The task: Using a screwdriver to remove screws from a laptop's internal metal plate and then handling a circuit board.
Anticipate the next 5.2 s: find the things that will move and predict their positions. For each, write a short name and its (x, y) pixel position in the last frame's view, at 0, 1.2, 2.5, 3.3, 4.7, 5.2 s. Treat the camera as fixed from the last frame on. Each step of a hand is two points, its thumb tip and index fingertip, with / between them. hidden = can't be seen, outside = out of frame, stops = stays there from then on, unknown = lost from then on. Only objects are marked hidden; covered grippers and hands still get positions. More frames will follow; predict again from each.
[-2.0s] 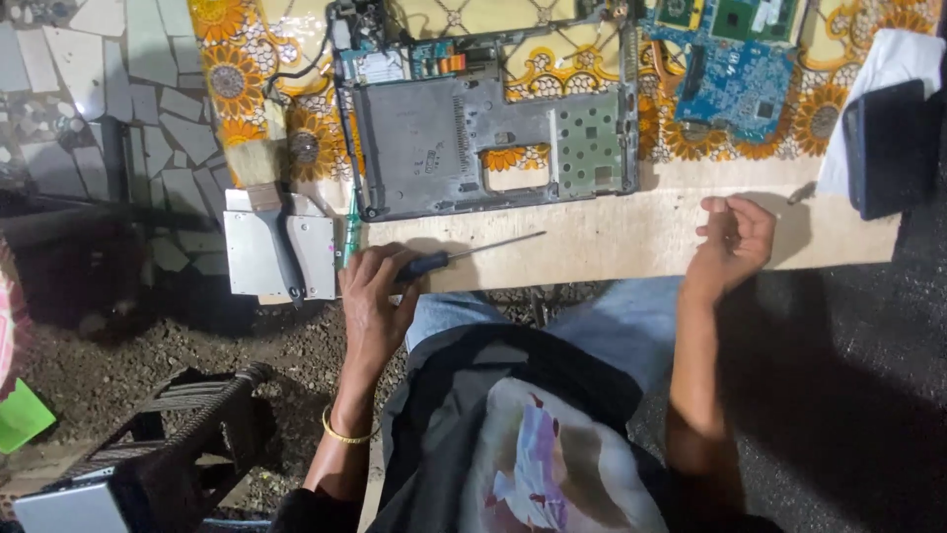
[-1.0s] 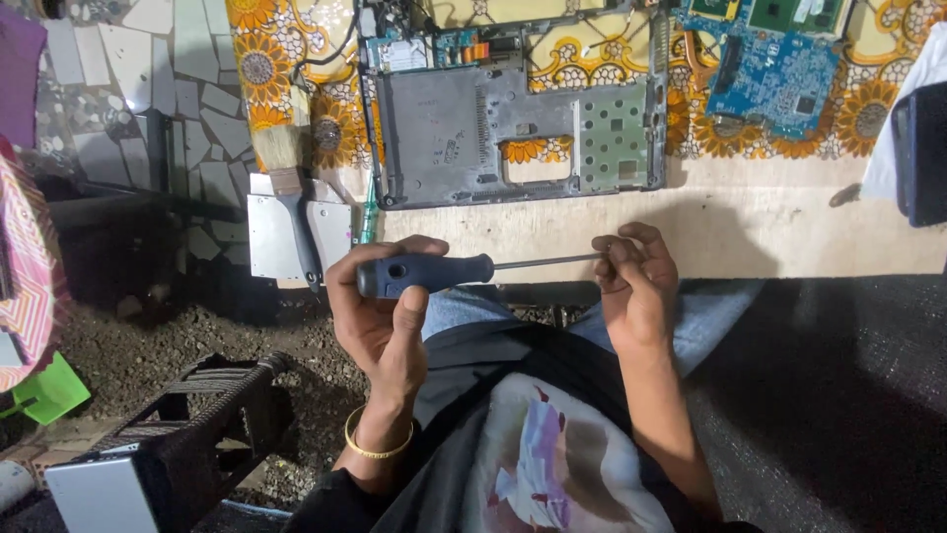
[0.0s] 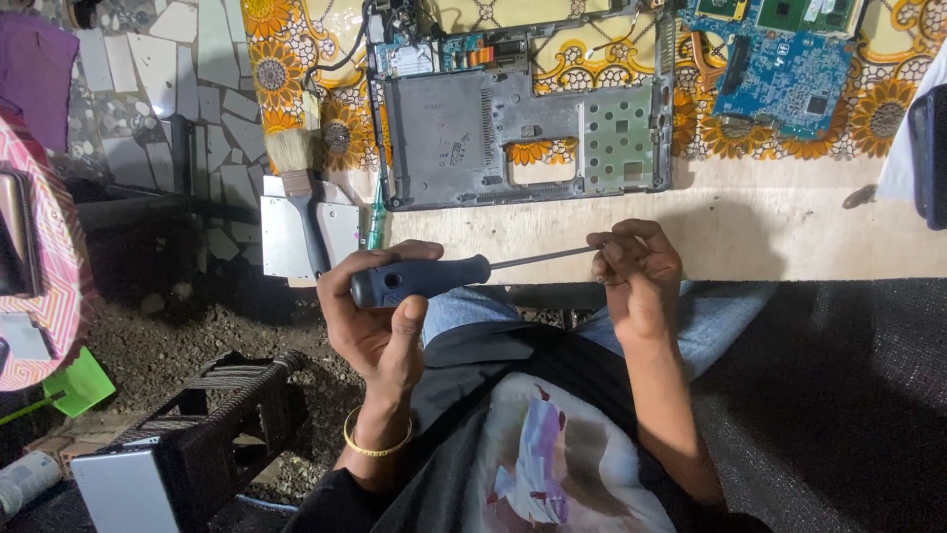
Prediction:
blue-handled screwdriver: (468, 271) (486, 260) (485, 247) (538, 183) (612, 172) hidden
left hand: (415, 292)/(385, 257) (438, 284)/(417, 251) (440, 268)/(417, 237) (548, 206)/(531, 162) (643, 160)/(674, 119) (682, 142)/(703, 91)
right hand: (606, 248)/(617, 232) (619, 235)/(612, 228) (645, 222)/(612, 214) (597, 161)/(609, 138) (610, 144)/(638, 96) (618, 164)/(641, 135)

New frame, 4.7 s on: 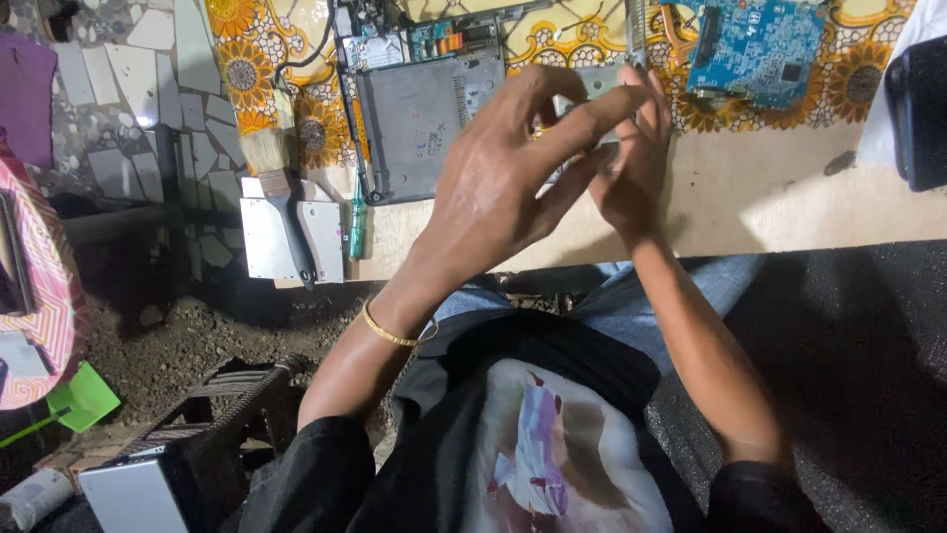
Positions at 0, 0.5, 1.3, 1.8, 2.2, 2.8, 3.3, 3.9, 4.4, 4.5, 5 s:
blue-handled screwdriver: (574, 152) hidden hidden hidden hidden (603, 127) (606, 123) (609, 118) hidden hidden hidden
left hand: (604, 139)/(629, 95) (640, 118)/(653, 64) (619, 105)/(686, 51) (639, 120)/(638, 96) (582, 109)/(631, 48) (652, 143)/(639, 82) (633, 122)/(644, 86) (619, 113)/(612, 92) (619, 121)/(634, 108) (625, 123)/(643, 82) (623, 118)/(641, 84)
right hand: (582, 126)/(609, 76) (586, 146)/(606, 115) (604, 137)/(614, 114) (593, 141)/(609, 56) (578, 161)/(583, 123) (581, 154)/(593, 114) (598, 155)/(601, 97) (590, 154)/(587, 100) (584, 156)/(585, 79) (611, 165)/(594, 114) (598, 124)/(609, 61)

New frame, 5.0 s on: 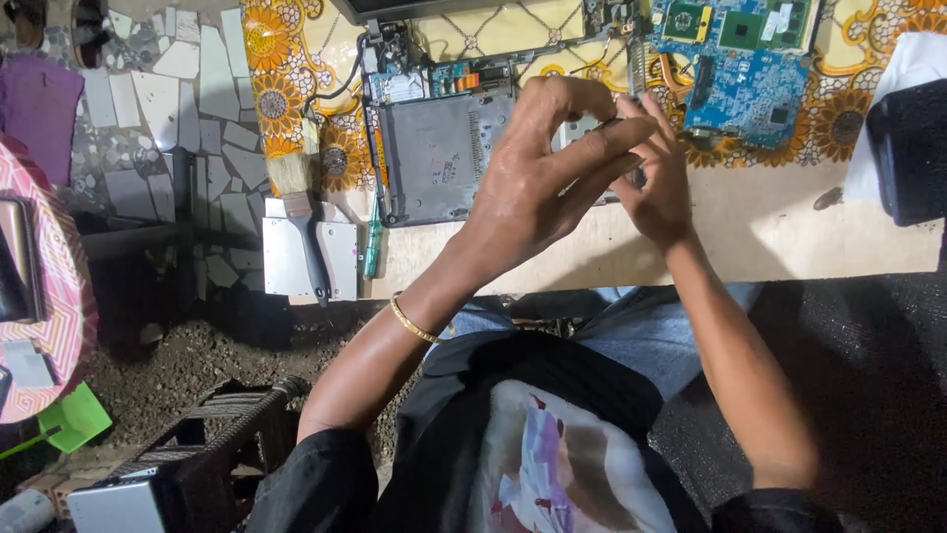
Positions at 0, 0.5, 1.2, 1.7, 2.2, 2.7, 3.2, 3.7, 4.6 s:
blue-handled screwdriver: hidden hidden hidden hidden (545, 161) (382, 220) (434, 243) (493, 280) (497, 279)
left hand: (628, 153)/(645, 124) (612, 133)/(640, 87) (598, 145)/(653, 116) (590, 157)/(648, 144) (517, 168)/(539, 138) (298, 179)/(313, 172) (349, 224)/(362, 223) (435, 299)/(400, 273) (441, 297)/(408, 277)
right hand: (603, 157)/(613, 102) (599, 169)/(608, 111) (601, 167)/(606, 115) (602, 168)/(609, 111) (645, 155)/(645, 132) (697, 207)/(709, 196) (711, 192)/(718, 188) (639, 232)/(642, 246) (639, 234)/(643, 255)

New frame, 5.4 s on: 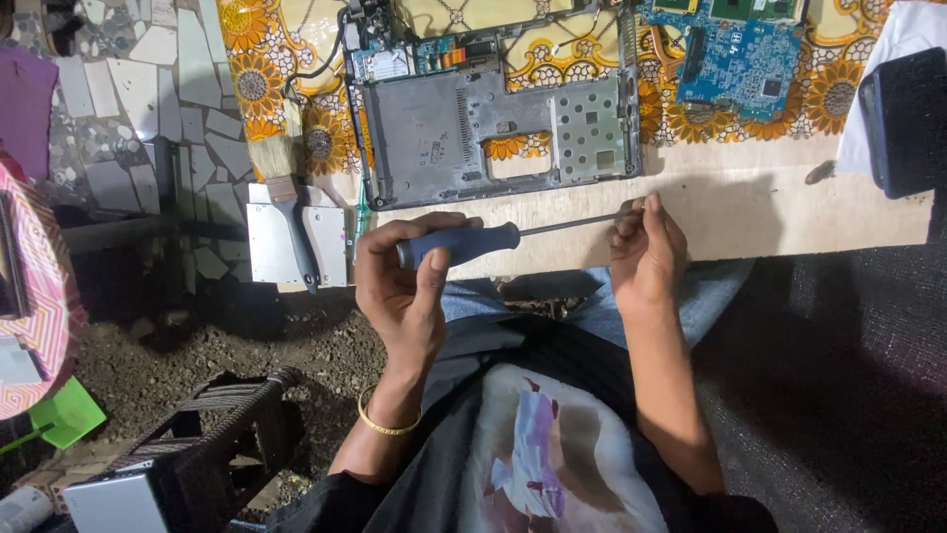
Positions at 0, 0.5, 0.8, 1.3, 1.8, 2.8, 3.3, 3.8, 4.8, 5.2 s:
blue-handled screwdriver: (502, 237) (515, 240) (514, 241) (506, 238) (492, 228) (487, 221) (506, 142) (586, 12) (604, 1) (607, 4)
left hand: (442, 248)/(425, 231) (467, 258)/(447, 241) (467, 256)/(444, 240) (448, 251)/(427, 235) (424, 226)/(413, 217) (430, 230)/(411, 217) (462, 155)/(433, 136) outside outside outside
right hand: (653, 196)/(637, 209) (651, 194)/(634, 208) (649, 193)/(635, 215) (636, 196)/(635, 216) (628, 194)/(629, 223) (617, 130)/(656, 111) (614, 138)/(635, 100) (615, 141)/(613, 102) stops

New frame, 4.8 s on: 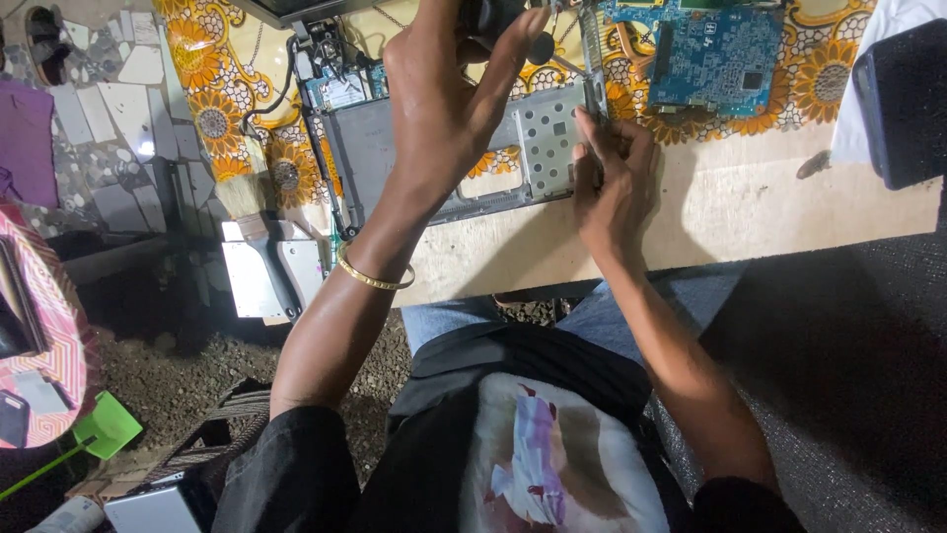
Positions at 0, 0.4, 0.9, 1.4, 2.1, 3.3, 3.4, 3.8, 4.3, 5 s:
blue-handled screwdriver: (530, 38) (533, 41) (545, 33) (585, 37) (590, 102) (556, 184) (553, 192) (553, 199) (550, 208) (542, 213)
left hand: (535, 26)/(503, 12) (544, 25)/(511, 20) (572, 22)/(539, 6) (609, 49)/(585, 33) (611, 107)/(605, 82) (564, 213)/(554, 179) (562, 226)/(540, 185) (543, 234)/(510, 192) (533, 241)/(499, 200) (524, 249)/(486, 208)
right hand: (585, 145)/(583, 111) (588, 149)/(582, 114) (589, 149)/(584, 114) (589, 155)/(582, 114) (587, 149)/(585, 126) (612, 155)/(610, 145) (621, 157)/(630, 144) (656, 168)/(648, 156) (643, 165)/(641, 164) (638, 165)/(639, 140)

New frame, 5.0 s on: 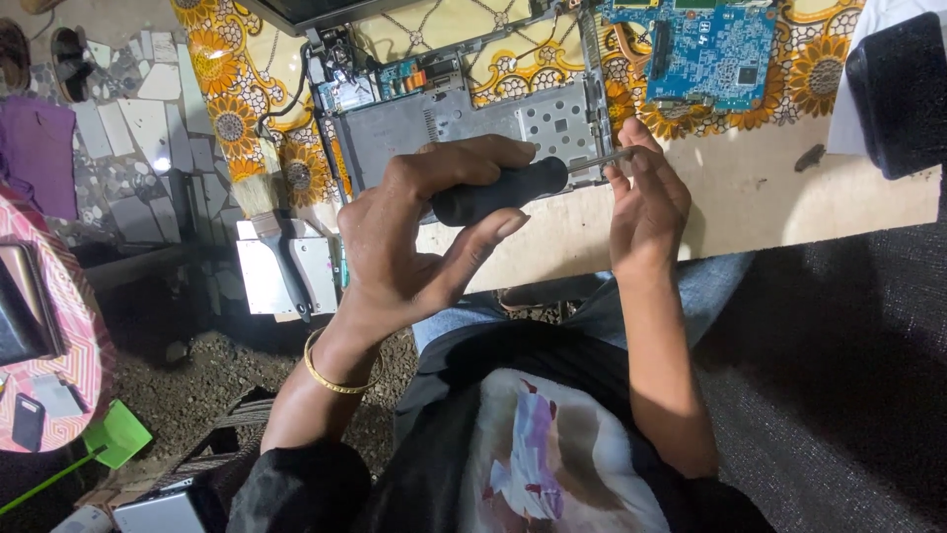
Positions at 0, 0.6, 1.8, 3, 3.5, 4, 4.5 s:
blue-handled screwdriver: (537, 179) (537, 183) (520, 189) (536, 73) (549, 43) (553, 40) (565, 25)
left hand: (521, 214)/(485, 175) (520, 217)/(481, 180) (501, 221)/(465, 182) (563, 81)/(541, 55) (581, 49)/(557, 24) (583, 47)/(562, 17) (595, 38)/(578, 4)
right hand: (635, 156)/(637, 133) (635, 158)/(630, 137) (631, 156)/(616, 153) (585, 105)/(599, 94) (585, 119)/(594, 102) stops

